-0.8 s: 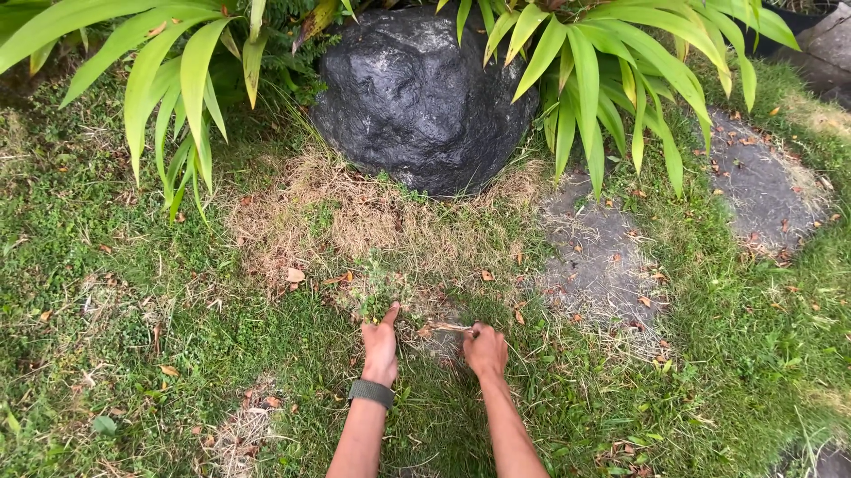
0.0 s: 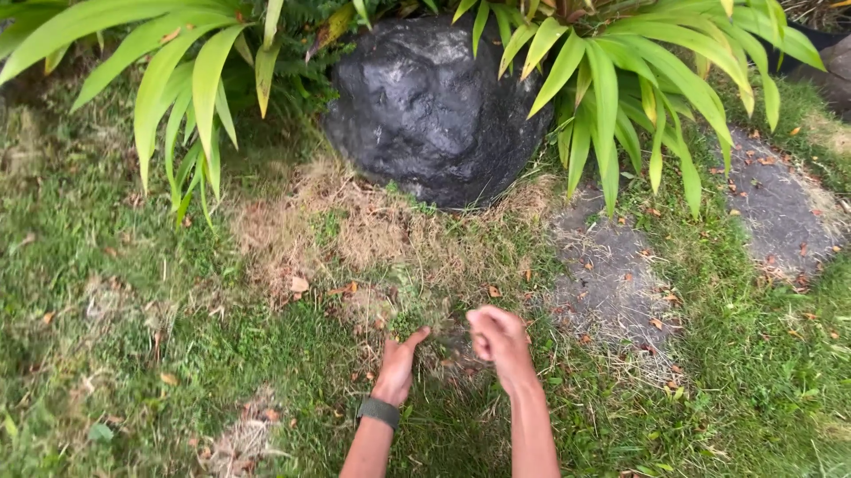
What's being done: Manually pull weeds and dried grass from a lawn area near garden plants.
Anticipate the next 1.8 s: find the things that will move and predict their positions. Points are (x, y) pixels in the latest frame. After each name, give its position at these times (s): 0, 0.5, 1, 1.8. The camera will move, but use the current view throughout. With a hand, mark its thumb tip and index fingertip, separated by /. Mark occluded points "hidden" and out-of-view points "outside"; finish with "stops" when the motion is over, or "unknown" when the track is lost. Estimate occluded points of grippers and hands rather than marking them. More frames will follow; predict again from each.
bunch of green weeds: (406, 313) (399, 304) (387, 310) (390, 314)
left hand: (426, 332)/(390, 340) (420, 329)/(387, 338) (409, 329)/(374, 344) (413, 330)/(378, 345)
right hand: (470, 320)/(472, 338) (476, 306)/(470, 293) (490, 326)/(485, 326) (504, 358)/(489, 351)

